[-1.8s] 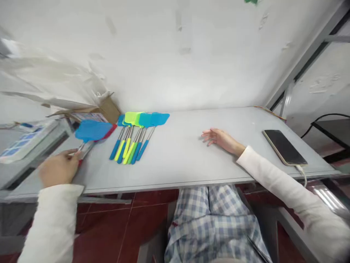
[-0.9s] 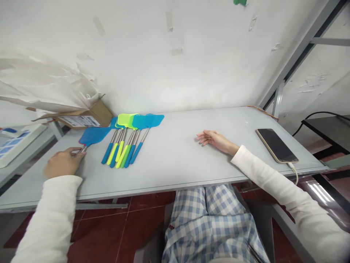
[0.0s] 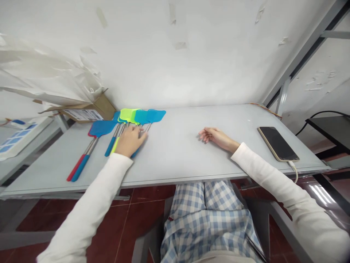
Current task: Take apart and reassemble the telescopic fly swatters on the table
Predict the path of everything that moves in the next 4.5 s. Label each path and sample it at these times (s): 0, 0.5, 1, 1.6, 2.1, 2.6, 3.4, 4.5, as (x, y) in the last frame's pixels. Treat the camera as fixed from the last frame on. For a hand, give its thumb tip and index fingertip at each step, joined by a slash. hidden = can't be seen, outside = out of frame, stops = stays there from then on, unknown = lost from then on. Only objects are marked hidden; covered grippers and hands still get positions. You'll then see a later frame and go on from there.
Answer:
blue telescopic fly swatter: (147, 130) (174, 127) (203, 115) (204, 114) (200, 114) (200, 118) (205, 115) (200, 122)
left hand: (143, 133)/(140, 131) (171, 133)/(171, 131) (195, 121)/(198, 117) (187, 121)/(191, 118) (178, 120)/(180, 118) (182, 125)/(183, 125) (184, 123)/(181, 124) (195, 127)/(192, 127)
right hand: (204, 128)/(200, 134) (201, 132)/(196, 136) (211, 108)/(209, 110) (222, 105)/(224, 106) (227, 105)/(228, 105) (224, 112)/(224, 111) (228, 104)/(229, 107) (203, 116)/(204, 120)

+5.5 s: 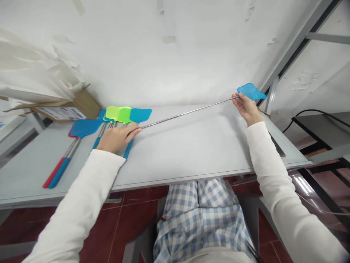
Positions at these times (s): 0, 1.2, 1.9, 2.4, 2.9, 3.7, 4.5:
blue telescopic fly swatter: (186, 113) (189, 122) (92, 134) (84, 142) (77, 149) stops
blue telescopic fly swatter: (136, 125) (136, 125) (136, 125) (136, 125) (134, 130) (206, 117) (195, 103)
left hand: (137, 131)/(138, 130) (186, 126)/(179, 126) (91, 147)/(90, 146) unknown
right hand: (238, 93)/(239, 94) (199, 115)/(197, 119) (202, 125)/(195, 128) (200, 126)/(195, 131) (200, 127)/(195, 132) (209, 111)/(205, 113) (234, 102)/(236, 104)

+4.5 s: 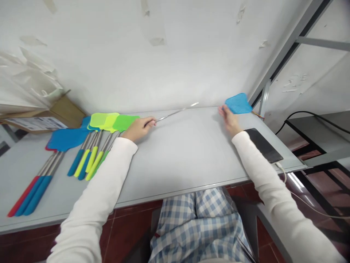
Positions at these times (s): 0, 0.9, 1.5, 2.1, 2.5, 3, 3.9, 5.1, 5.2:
blue telescopic fly swatter: (189, 108) (181, 120) (181, 120) (181, 120) (181, 120) (183, 121) (186, 122) (181, 122) (187, 121)
left hand: (150, 122)/(152, 125) (158, 127)/(158, 131) (158, 128)/(159, 131) (158, 128)/(160, 130) (158, 128)/(159, 130) (159, 129)/(161, 131) (194, 121)/(191, 118) (194, 118)/(192, 121) (190, 123)/(188, 121)
right hand: (229, 106)/(231, 107) (206, 105)/(203, 109) (206, 106)/(203, 110) (207, 106)/(203, 109) (207, 106)/(203, 109) (207, 108)/(204, 111) (209, 105)/(204, 108) (202, 108)/(197, 109) (203, 108)/(200, 108)

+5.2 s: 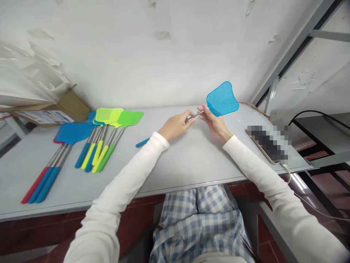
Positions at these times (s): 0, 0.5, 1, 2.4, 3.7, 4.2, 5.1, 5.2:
blue telescopic fly swatter: (190, 118) (196, 117) (194, 114) (190, 121) (186, 113) (181, 116) (187, 119) (186, 121)
left hand: (193, 120)/(192, 119) (179, 127)/(179, 125) (172, 121)/(174, 121) (183, 127)/(181, 128) (151, 127)/(149, 127) (129, 133)/(129, 132) (178, 128)/(175, 135) (180, 126)/(177, 133)
right hand: (207, 105)/(204, 105) (217, 105)/(216, 107) (215, 103)/(215, 106) (199, 112)/(195, 113) (224, 92)/(225, 93) (238, 92)/(238, 92) (202, 104)/(198, 109) (194, 106)/(189, 111)

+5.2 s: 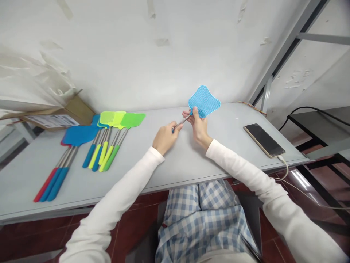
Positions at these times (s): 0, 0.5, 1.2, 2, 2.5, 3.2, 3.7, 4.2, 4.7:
blue telescopic fly swatter: (186, 119) (152, 140) (69, 158) (75, 154) stops
green telescopic fly swatter: (122, 137) (122, 137) (122, 137) (122, 137) (137, 139) (190, 119) (191, 119) (192, 119) (192, 117)
left hand: (181, 125)/(177, 132) (144, 151)/(141, 150) (58, 168)/(59, 174) (79, 156)/(75, 154) (136, 143)/(135, 141) (184, 124)/(183, 122) (183, 126)/(181, 126) (185, 127)/(181, 127) (178, 125)/(176, 128)
right hand: (193, 106)/(188, 110) (190, 129)/(187, 131) (192, 131)/(190, 134) (191, 132)/(189, 135) (192, 130)/(189, 134) (199, 111)/(195, 110) (197, 111)/(197, 112) (196, 113)/(194, 114) (203, 108)/(201, 109)

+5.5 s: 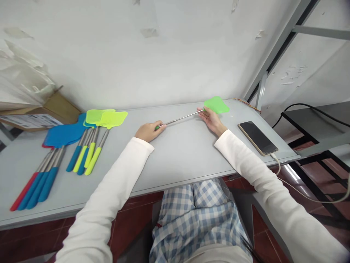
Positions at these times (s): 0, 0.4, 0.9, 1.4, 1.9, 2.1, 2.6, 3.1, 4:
green telescopic fly swatter: (184, 118) (183, 115) (183, 116) (184, 116) (184, 115) (187, 115) (184, 120) (184, 119) (193, 106)
left hand: (165, 126)/(162, 128) (164, 125)/(163, 128) (163, 125)/(161, 127) (164, 125)/(161, 128) (163, 125)/(162, 127) (169, 124)/(169, 125) (175, 125)/(174, 127) (177, 126)/(175, 128) (180, 120)/(176, 120)
right hand: (203, 105)/(203, 108) (203, 103)/(204, 105) (204, 105)/(204, 106) (207, 105)/(206, 105) (207, 104)/(209, 104) (200, 105)/(201, 107) (191, 112)/(191, 114) (190, 112)/(188, 113) (207, 96)/(205, 96)

